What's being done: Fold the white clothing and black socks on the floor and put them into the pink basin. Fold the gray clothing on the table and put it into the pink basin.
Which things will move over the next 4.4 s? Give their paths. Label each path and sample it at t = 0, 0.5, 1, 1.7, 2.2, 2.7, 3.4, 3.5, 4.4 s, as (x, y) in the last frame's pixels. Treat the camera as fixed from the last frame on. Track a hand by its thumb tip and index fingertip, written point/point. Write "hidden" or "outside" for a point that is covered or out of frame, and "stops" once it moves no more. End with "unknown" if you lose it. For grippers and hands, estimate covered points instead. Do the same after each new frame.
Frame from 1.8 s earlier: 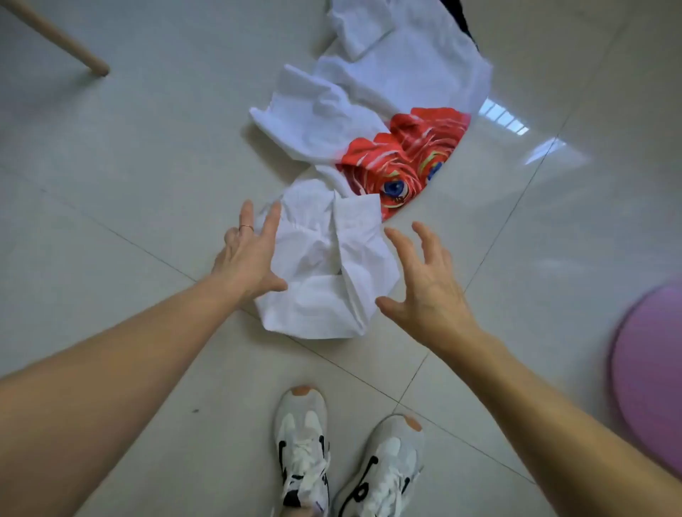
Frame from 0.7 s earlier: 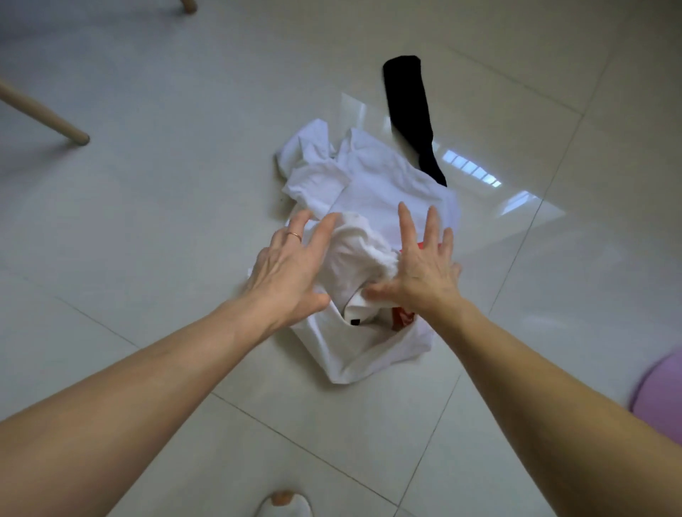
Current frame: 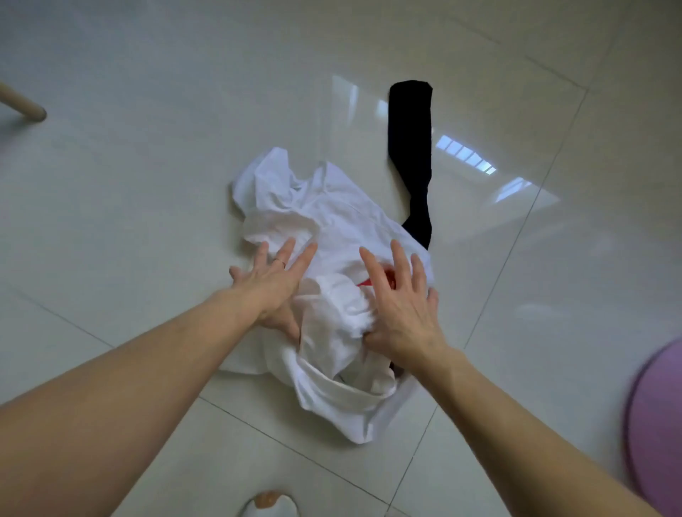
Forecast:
white printed clothing with black socks: (336, 296) (333, 320) (335, 333) (341, 373) (427, 388) hidden hidden hidden hidden
left hand: (305, 343)/(309, 243) (315, 320)/(330, 237) (311, 301)/(337, 239) (301, 367)/(326, 336) (412, 431)/(495, 378) unknown
right hand: (371, 331)/(366, 252) (368, 347)/(359, 299) (321, 305)/(329, 294) (375, 375)/(355, 342) outside/(587, 446) unknown

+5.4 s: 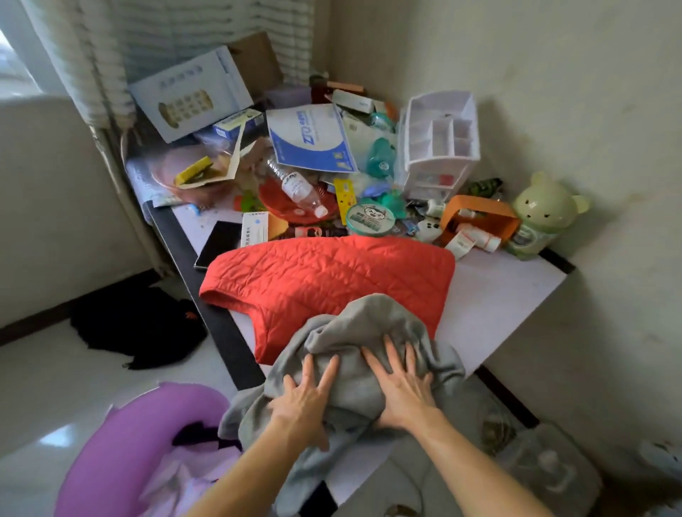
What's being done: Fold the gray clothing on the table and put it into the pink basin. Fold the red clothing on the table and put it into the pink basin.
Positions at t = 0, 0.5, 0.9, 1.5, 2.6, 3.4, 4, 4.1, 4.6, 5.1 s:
gray-green sweatshirt: (346, 384) (376, 351) (354, 360) (356, 373) (165, 470) stops
red quilted vest: (325, 279) (325, 279) (325, 279) (325, 279) (325, 279) (343, 313) (357, 295) (364, 291) (369, 300) (305, 331)
left hand: (328, 437)/(334, 350) (364, 380)/(353, 320) (330, 421)/(331, 331) (332, 424)/(343, 400) (154, 458)/(175, 383) (319, 339)/(327, 316) (361, 299)/(370, 265) (377, 307)/(377, 269) (341, 322)/(336, 253) (332, 344)/(304, 290)
right hand: (372, 414)/(367, 347) (425, 361)/(410, 327) (364, 404)/(368, 327) (412, 442)/(389, 394) (219, 396)/(209, 367) (371, 333)/(361, 275) (387, 288)/(377, 260) (399, 271)/(389, 261) (374, 252)/(371, 262) (333, 344)/(317, 315)

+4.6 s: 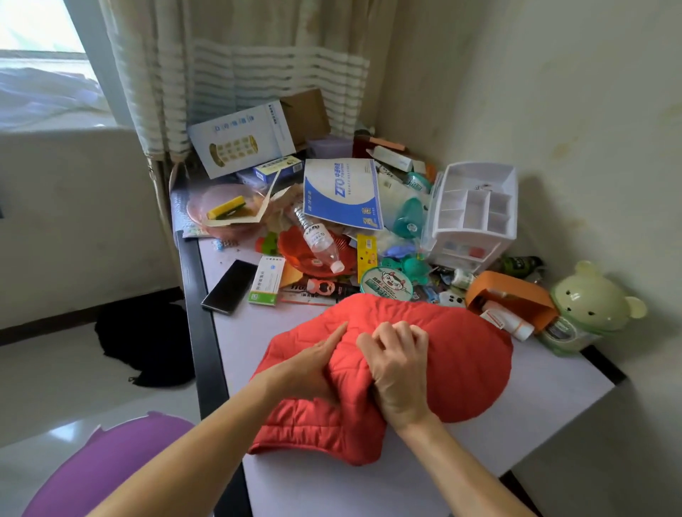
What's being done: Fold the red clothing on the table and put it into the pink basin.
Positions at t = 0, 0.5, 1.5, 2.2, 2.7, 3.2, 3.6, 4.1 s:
red quilted vest: (373, 373) (302, 388) (304, 405) (258, 431) (195, 465) outside stops
left hand: (329, 403)/(339, 320) (314, 427)/(301, 352) (283, 411)/(287, 366) (179, 480)/(184, 455) outside/(16, 497) outside outside outside
right hand: (375, 335)/(369, 346) (318, 425)/(306, 387) (334, 432)/(337, 348) (252, 438)/(234, 402) outside/(61, 488) outside outside outside

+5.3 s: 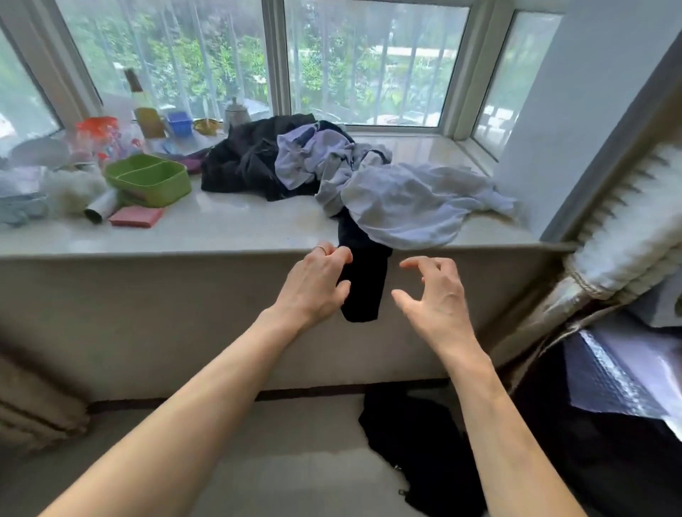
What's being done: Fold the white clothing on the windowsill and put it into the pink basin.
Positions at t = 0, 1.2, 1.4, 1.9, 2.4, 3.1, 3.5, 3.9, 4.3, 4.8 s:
plain white garment: (421, 203) (459, 195) (466, 203) (455, 232) (448, 246) (461, 265) (493, 341) outside outside outside
left hand: (347, 279)/(349, 257) (463, 159)/(463, 145) (457, 168)/(467, 153) (434, 201)/(458, 181) (437, 219)/(456, 180) (444, 217)/(462, 202) (476, 265)/(504, 258) (581, 465)/(653, 496) outside outside
right hand: (395, 292)/(401, 264) (470, 166)/(472, 150) (475, 165)/(475, 162) (452, 200)/(453, 181) (467, 206)/(463, 177) (459, 223)/(480, 208) (487, 289)/(517, 275) outside outside outside

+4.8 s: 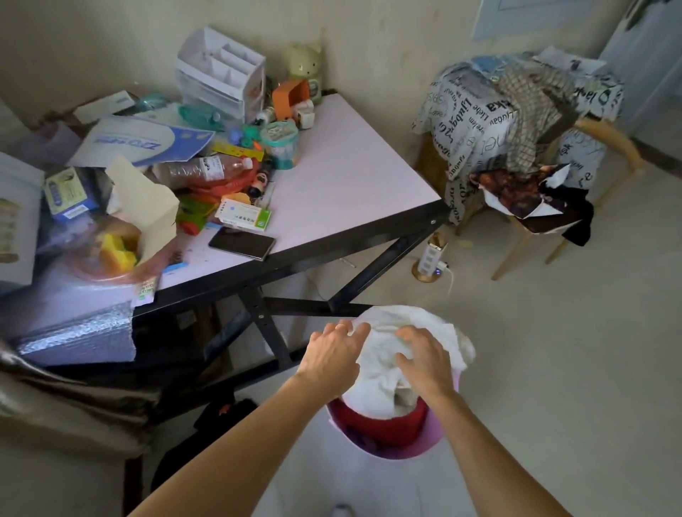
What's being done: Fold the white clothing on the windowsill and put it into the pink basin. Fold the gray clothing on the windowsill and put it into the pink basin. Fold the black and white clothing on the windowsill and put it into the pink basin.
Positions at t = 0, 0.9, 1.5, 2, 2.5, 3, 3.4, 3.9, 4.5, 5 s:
light gray garment: hidden hidden hidden hidden hidden hidden outside (308, 424) (273, 507) (273, 507)
left hand: (353, 355)/(365, 326) outside unknown
right hand: (398, 355)/(396, 335) outside unknown

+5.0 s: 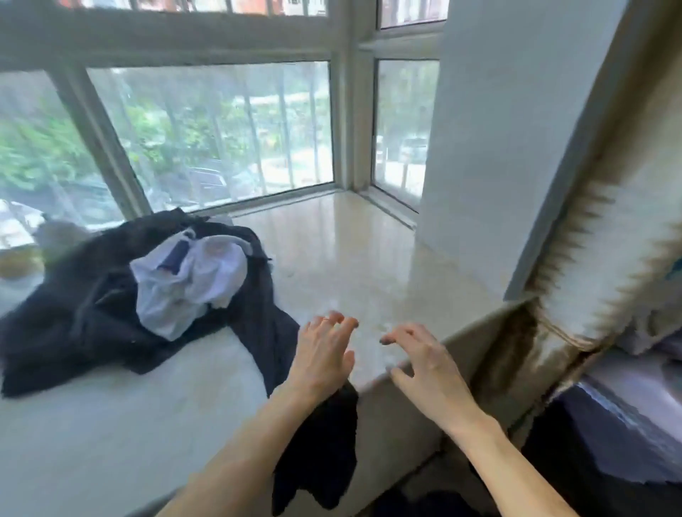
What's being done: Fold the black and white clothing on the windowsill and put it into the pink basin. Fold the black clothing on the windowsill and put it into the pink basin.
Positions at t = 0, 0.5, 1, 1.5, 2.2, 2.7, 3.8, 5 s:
black and white garment: (190, 277) (201, 274) (259, 312) (296, 320) (405, 386) outside outside hidden
left hand: (348, 348)/(355, 321) (207, 269)/(168, 226) (250, 300)/(258, 300) (270, 334)/(286, 302) (406, 394)/(411, 363) outside outside/(655, 488) (157, 319)/(124, 271)
right hand: (386, 364)/(377, 340) (243, 303)/(234, 284) (264, 316)/(257, 274) (293, 329)/(308, 278) (415, 394)/(421, 364) outside outside (248, 324)/(236, 309)

